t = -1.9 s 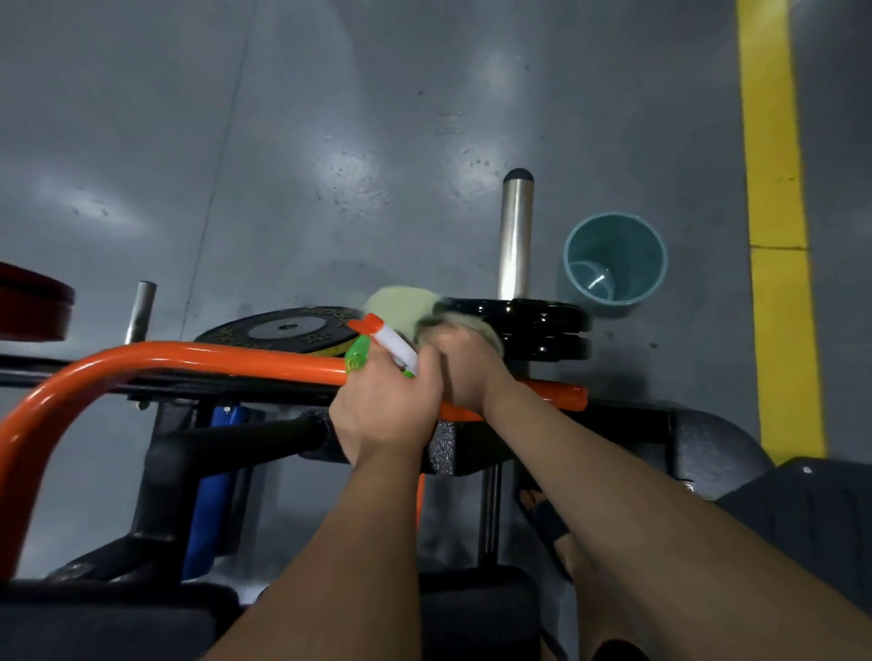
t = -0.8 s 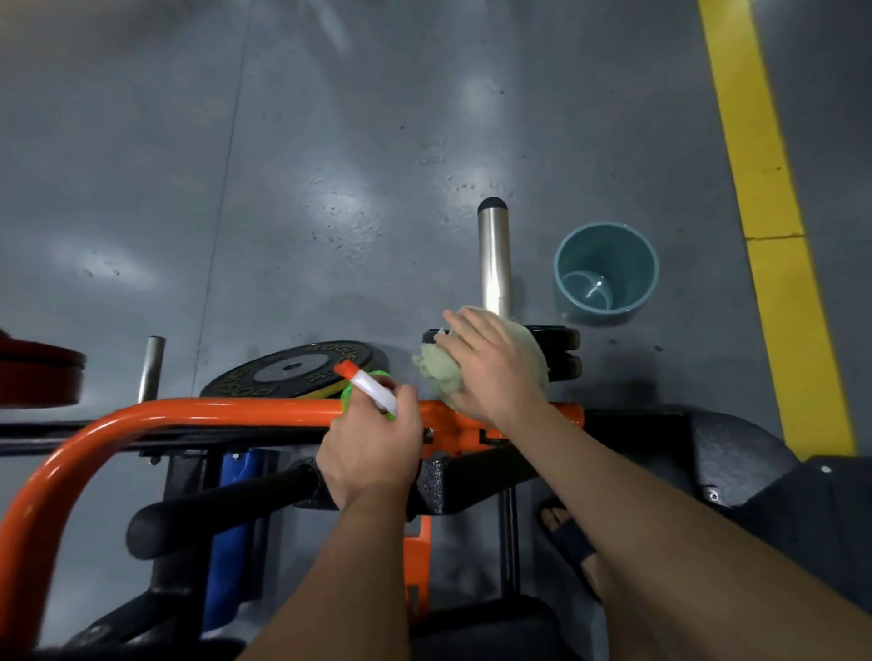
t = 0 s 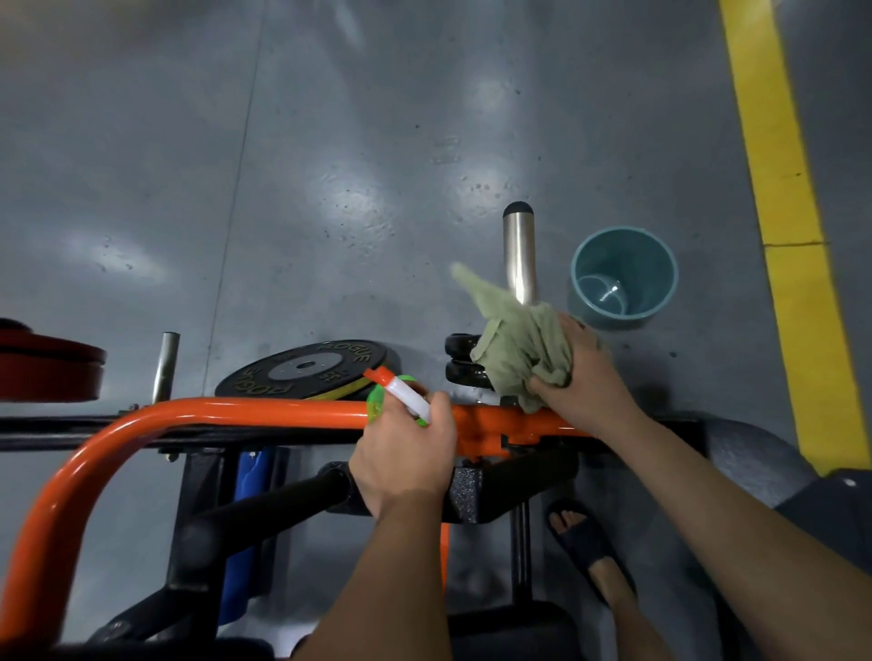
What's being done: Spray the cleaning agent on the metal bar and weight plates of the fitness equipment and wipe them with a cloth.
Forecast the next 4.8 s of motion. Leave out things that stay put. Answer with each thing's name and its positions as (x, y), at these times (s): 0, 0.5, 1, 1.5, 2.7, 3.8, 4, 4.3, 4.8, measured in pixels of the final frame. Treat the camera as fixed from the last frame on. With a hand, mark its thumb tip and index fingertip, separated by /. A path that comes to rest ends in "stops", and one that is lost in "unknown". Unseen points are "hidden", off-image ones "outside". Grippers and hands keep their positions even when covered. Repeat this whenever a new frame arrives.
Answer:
green spray bottle with white and orange nozzle: (395, 398) (397, 396) (397, 395) (396, 394) (397, 393) (448, 567) outside hidden (694, 341)
pale green cloth: (518, 343) (540, 364) (465, 360) (519, 362) (552, 361) (586, 614) outside hidden (618, 541)
left hand: (429, 390)/(422, 415) (431, 389)/(425, 409) (432, 388)/(425, 409) (431, 388)/(423, 418) (426, 385)/(420, 408) (607, 508)/(697, 571) outside unknown
right hand: (523, 381)/(532, 319) (541, 392)/(550, 336) (468, 352)/(464, 323) (572, 355)/(564, 337) (589, 346)/(587, 354) outside/(575, 509) unknown

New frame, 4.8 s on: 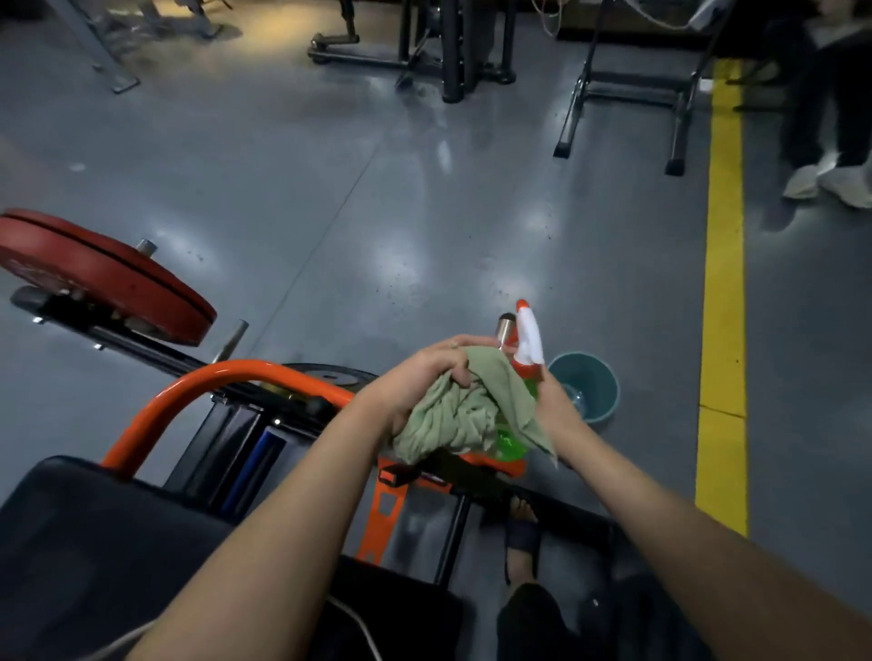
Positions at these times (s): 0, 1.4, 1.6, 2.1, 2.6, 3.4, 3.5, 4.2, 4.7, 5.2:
green spray bottle with white and orange nozzle: (522, 382) (578, 377) (511, 337) (404, 331) (388, 403) stops
pale green cloth: (463, 406) (429, 405) (463, 387) (441, 361) (509, 362) (500, 377) (490, 374) (503, 376) (486, 373) (468, 376)
left hand: (463, 388)/(505, 357) (451, 361)/(461, 365) (476, 348)/(476, 334) (432, 328)/(428, 323) (404, 410)/(391, 414) (403, 400)/(395, 414) (404, 401)/(395, 415) (404, 398)/(396, 413) (403, 397)/(394, 414) (404, 403)/(394, 420)
right hand: (499, 382)/(493, 355) (542, 355)/(532, 360) (476, 312)/(474, 317) (426, 339)/(433, 352) (507, 373)/(507, 363) (485, 379)/(497, 388) (477, 379)/(488, 384) (491, 377)/(501, 384) (477, 372)/(482, 379) (452, 376)/(468, 373)

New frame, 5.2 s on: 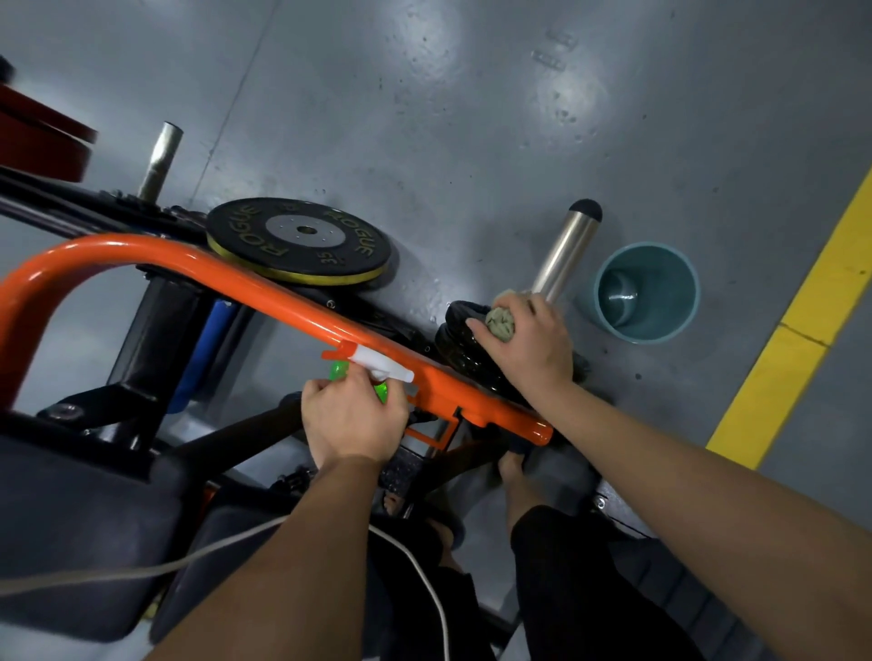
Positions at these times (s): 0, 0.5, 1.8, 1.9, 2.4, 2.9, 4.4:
pale green cloth: (500, 323) (497, 302) (518, 309) (492, 300) (542, 317) (565, 334) (548, 319)
right hand: (473, 322)/(500, 313) (484, 296)/(489, 315) (505, 314)/(515, 315) (483, 307)/(491, 305) (514, 324)/(525, 320) (564, 331)/(561, 327) (531, 321)/(538, 330)

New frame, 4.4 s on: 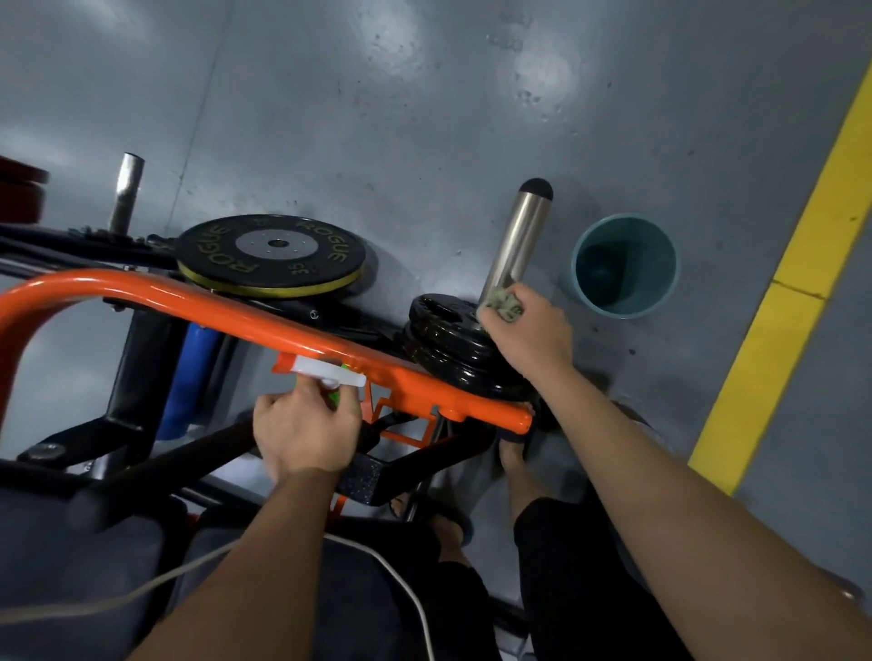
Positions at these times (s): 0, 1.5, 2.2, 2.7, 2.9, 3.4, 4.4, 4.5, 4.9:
pale green cloth: (504, 305) (541, 327) (477, 278) (536, 317) (513, 312) (507, 318) (497, 311) stops
right hand: (487, 310)/(496, 318) (542, 328)/(528, 326) (431, 291)/(449, 301) (531, 320)/(538, 316) (501, 314)/(512, 329) (514, 310)/(517, 322) (412, 280)/(427, 288) (429, 287)/(437, 301) (494, 297)/(503, 315)

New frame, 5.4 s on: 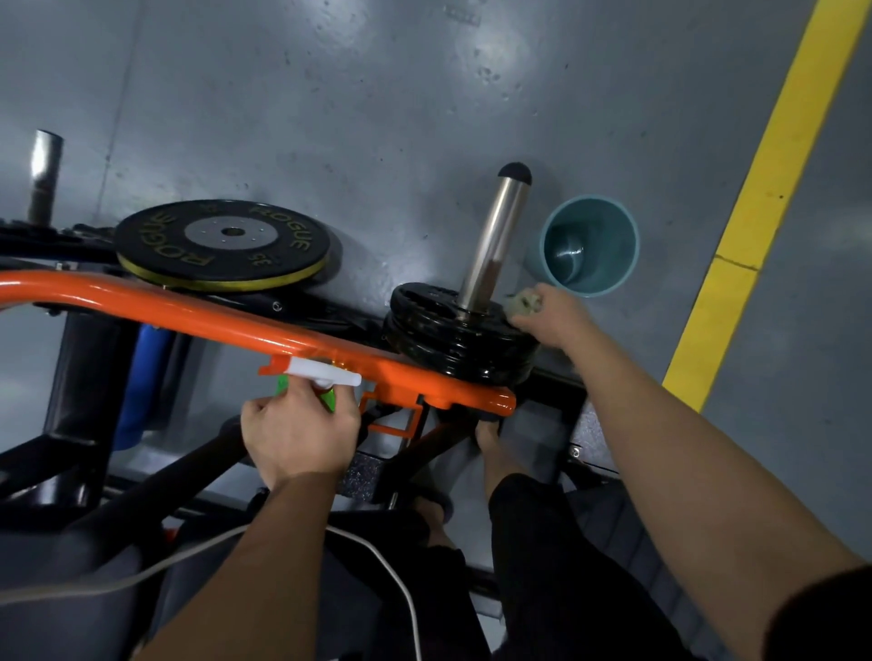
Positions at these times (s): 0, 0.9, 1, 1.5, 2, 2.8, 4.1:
pale green cloth: (523, 303) (489, 285) (488, 277) (432, 279) (493, 289) (501, 294) hidden
right hand: (501, 317)/(525, 308) (485, 298)/(491, 310) (476, 294)/(484, 306) (426, 290)/(439, 287) (483, 297)/(499, 313) (499, 294)/(513, 304) unknown

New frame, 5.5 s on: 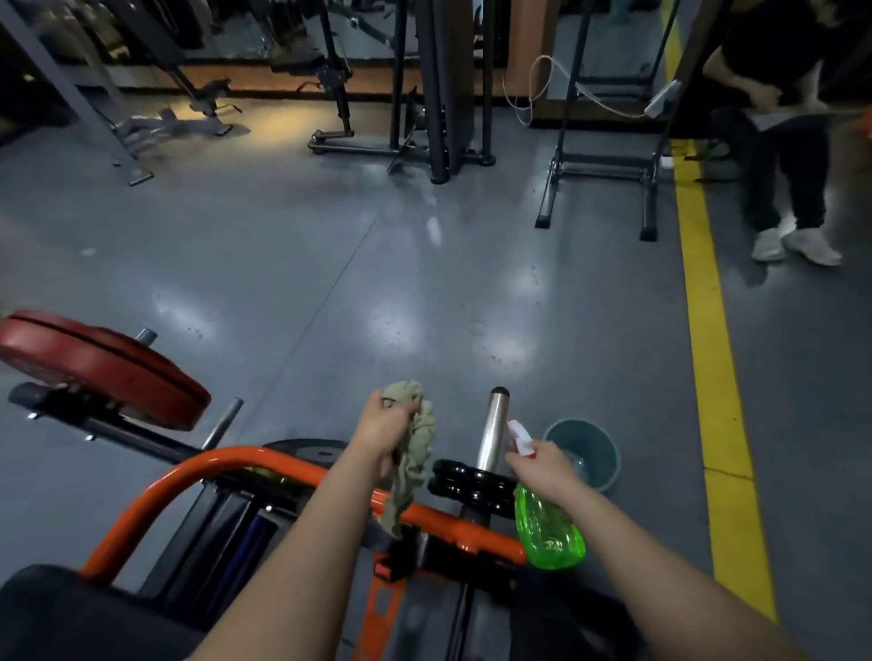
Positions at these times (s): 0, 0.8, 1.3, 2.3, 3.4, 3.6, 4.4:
green spray bottle with white and orange nozzle: (542, 507) (532, 477) (492, 420) (436, 416) (442, 430) stops
pale green cloth: (407, 450) (442, 453) (473, 454) (501, 418) (471, 448) (467, 456) (488, 436)
left hand: (420, 406)/(419, 405) (432, 432)/(445, 413) (497, 393)/(497, 412) (446, 411)/(446, 426) (446, 419)/(446, 433) stops
right hand: (513, 457)/(506, 453) (511, 442)/(510, 448) (476, 420)/(469, 388) (492, 432)/(491, 424) (489, 464)/(478, 462) (495, 481)/(489, 475) (489, 416)/(489, 423)

